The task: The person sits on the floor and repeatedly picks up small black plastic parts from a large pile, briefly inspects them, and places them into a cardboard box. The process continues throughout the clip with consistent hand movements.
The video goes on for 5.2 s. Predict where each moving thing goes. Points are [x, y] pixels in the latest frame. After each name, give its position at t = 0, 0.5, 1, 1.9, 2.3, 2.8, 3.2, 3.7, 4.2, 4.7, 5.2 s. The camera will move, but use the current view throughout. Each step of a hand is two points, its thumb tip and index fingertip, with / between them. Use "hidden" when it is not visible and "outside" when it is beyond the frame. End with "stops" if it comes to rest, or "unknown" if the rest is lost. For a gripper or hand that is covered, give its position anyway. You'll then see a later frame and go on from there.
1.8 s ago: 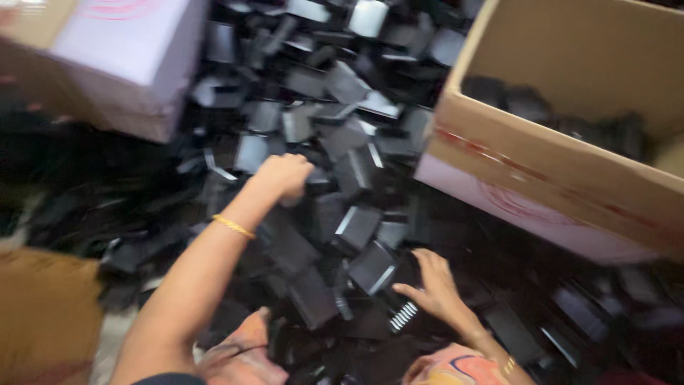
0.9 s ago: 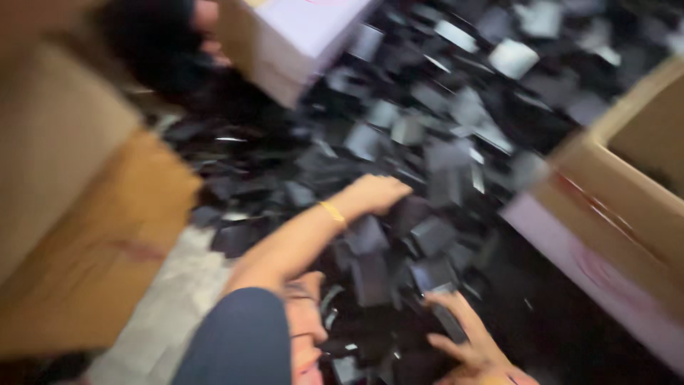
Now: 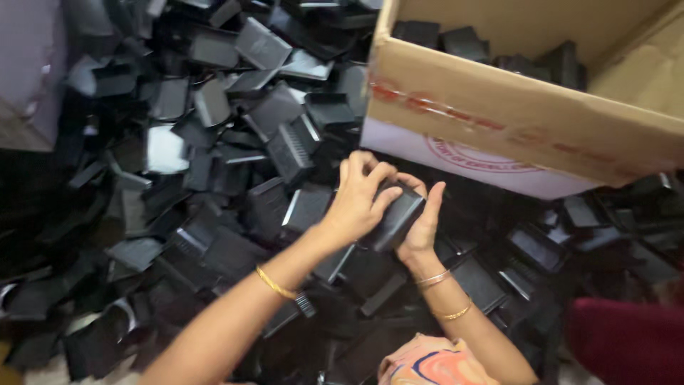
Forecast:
black plastic case half: [398, 219] [420, 213] [440, 188] hidden hidden hidden hidden hidden hidden hidden hidden
black plastic cover: [383, 203] [413, 216] [435, 192] hidden hidden hidden hidden hidden hidden hidden hidden
black plastic cover: hidden hidden hidden [312, 116] [361, 204] [428, 216] [425, 210] [430, 218] hidden hidden hidden
left hand: [402, 197]/[399, 178] [432, 236]/[423, 205] [413, 221]/[399, 179] [325, 132]/[323, 114] [342, 193]/[355, 179] [440, 235]/[427, 197] [438, 245]/[433, 202] [427, 247]/[431, 208] [348, 171]/[342, 150] [350, 200]/[350, 179] [374, 205]/[370, 187]
right hand: [444, 187]/[401, 177] [468, 209]/[428, 187] [457, 198]/[455, 168] [387, 221]/[389, 186] [432, 211]/[429, 178] [462, 202]/[441, 176] [487, 219]/[457, 183] [487, 218]/[461, 182] [594, 75]/[642, 56] [365, 198]/[379, 184] [385, 258]/[396, 249]

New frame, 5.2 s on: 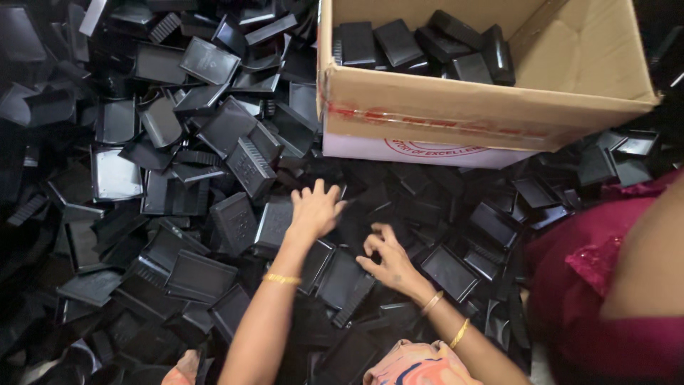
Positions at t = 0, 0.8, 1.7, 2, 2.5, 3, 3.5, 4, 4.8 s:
black plastic case: hidden [384, 222] [526, 48] [519, 53] [508, 60] stops
black plastic cover: hidden hidden hidden hidden hidden [387, 268] [415, 240] [408, 230] [413, 225]
left hand: [343, 208]/[338, 192] [389, 242]/[379, 201] [346, 186]/[335, 166] [351, 213]/[332, 185] [358, 203]/[351, 193] [380, 244]/[377, 223] [419, 279]/[406, 244] [422, 261]/[414, 224] [387, 233]/[388, 206]
right hand: [359, 260]/[369, 249] [402, 225]/[410, 184] [478, 124]/[506, 107] [380, 226]/[377, 199] [374, 255]/[381, 240] [435, 211]/[424, 195] [453, 216]/[433, 193] [457, 240]/[428, 206] [435, 225]/[435, 202]

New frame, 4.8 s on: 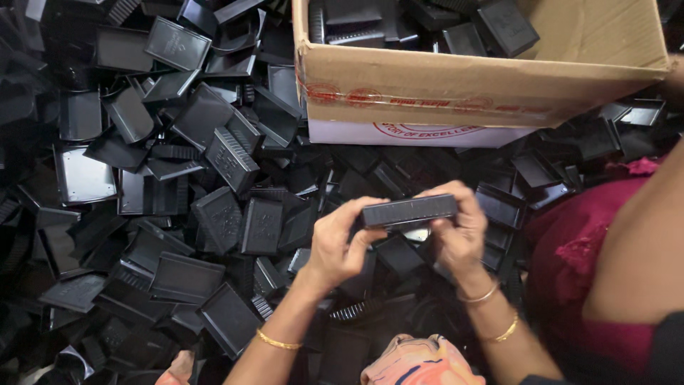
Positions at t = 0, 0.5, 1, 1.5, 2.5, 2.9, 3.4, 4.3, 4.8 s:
black plastic case: hidden hidden [462, 195] [434, 202] [402, 216] [411, 211] hidden hidden hidden
left hand: [379, 223]/[379, 195] [346, 201]/[343, 193] [310, 201]/[306, 175] [310, 170]/[307, 155] [414, 244]/[394, 196] [389, 243]/[389, 204] [286, 131]/[296, 84] [391, 241]/[375, 198] [384, 228]/[371, 187]
right hand: [430, 213]/[430, 188] [413, 203]/[426, 175] [439, 210]/[466, 169] [429, 211]/[441, 173] [428, 232]/[414, 196] [440, 222]/[431, 180] [480, 86]/[528, 69] [395, 194]/[396, 156] [411, 208]/[391, 178]

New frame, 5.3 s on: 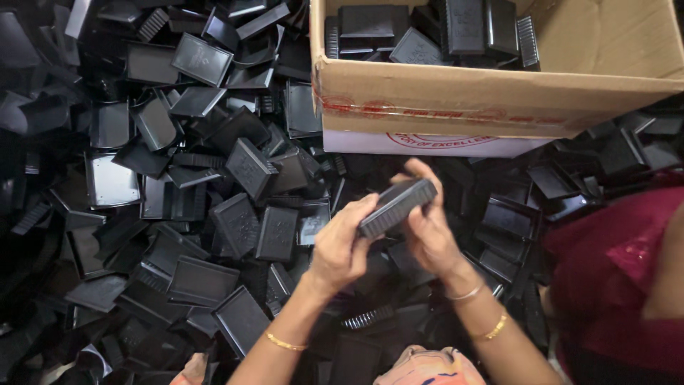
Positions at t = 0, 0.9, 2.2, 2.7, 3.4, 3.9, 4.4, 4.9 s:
black plastic cover: hidden hidden hidden [344, 202] [370, 220] [382, 217] [395, 221] hidden
black plastic case half: hidden hidden hidden [384, 203] [399, 217] [391, 217] [397, 221] hidden
left hand: [374, 230]/[376, 200] [332, 216]/[318, 169] [351, 214]/[358, 184] [348, 221]/[344, 182] [374, 252]/[374, 214] [386, 260]/[379, 209] [368, 236]/[367, 205] [301, 171]/[303, 142]
right hand: [429, 207]/[417, 171] [366, 242]/[370, 185] [400, 193]/[401, 176] [386, 232]/[387, 194] [395, 251]/[415, 185] [415, 234]/[430, 181] [417, 226]/[413, 204] [329, 228]/[324, 196]

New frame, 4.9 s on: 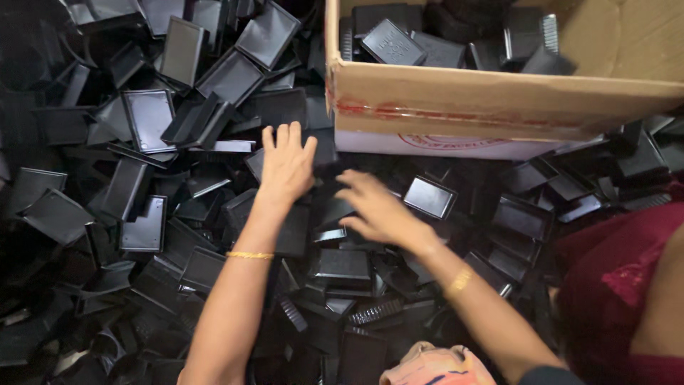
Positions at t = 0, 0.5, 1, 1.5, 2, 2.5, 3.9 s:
black plastic case: hidden hidden [358, 220] [373, 205] [387, 201] [522, 4] hidden
black plastic case: hidden hidden hidden hidden hidden [279, 165] [441, 199]
left hand: [312, 167]/[314, 137] [274, 208]/[272, 167] [344, 245]/[350, 186] [374, 239]/[367, 197] [367, 221]/[366, 190] [301, 165]/[255, 142] [385, 265]/[442, 242]
right hand: [339, 223]/[335, 191] [381, 222]/[380, 181] [368, 247]/[368, 193] [386, 241]/[394, 177] [408, 213]/[411, 171] [360, 182]/[371, 160] [463, 207]/[450, 165]

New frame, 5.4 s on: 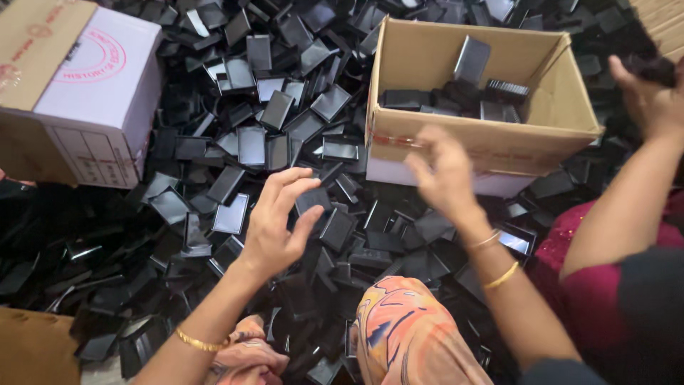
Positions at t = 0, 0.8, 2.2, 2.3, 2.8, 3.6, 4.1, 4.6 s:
black plastic case: hidden hidden hidden hidden [361, 200] [416, 233] [414, 227] [430, 214]
left hand: [316, 208]/[309, 182] [344, 174]/[343, 160] [367, 238]/[364, 202] [399, 240]/[385, 196] [381, 218]/[358, 184] [417, 255]/[421, 222] [416, 244]/[422, 218] [413, 231]/[411, 203]
right hand: [405, 161]/[423, 138] [362, 212]/[385, 180] [443, 230]/[450, 222] [432, 229]/[438, 227] [429, 244]/[435, 224] [423, 260]/[434, 213] [425, 254]/[433, 214] [447, 224]/[444, 206]

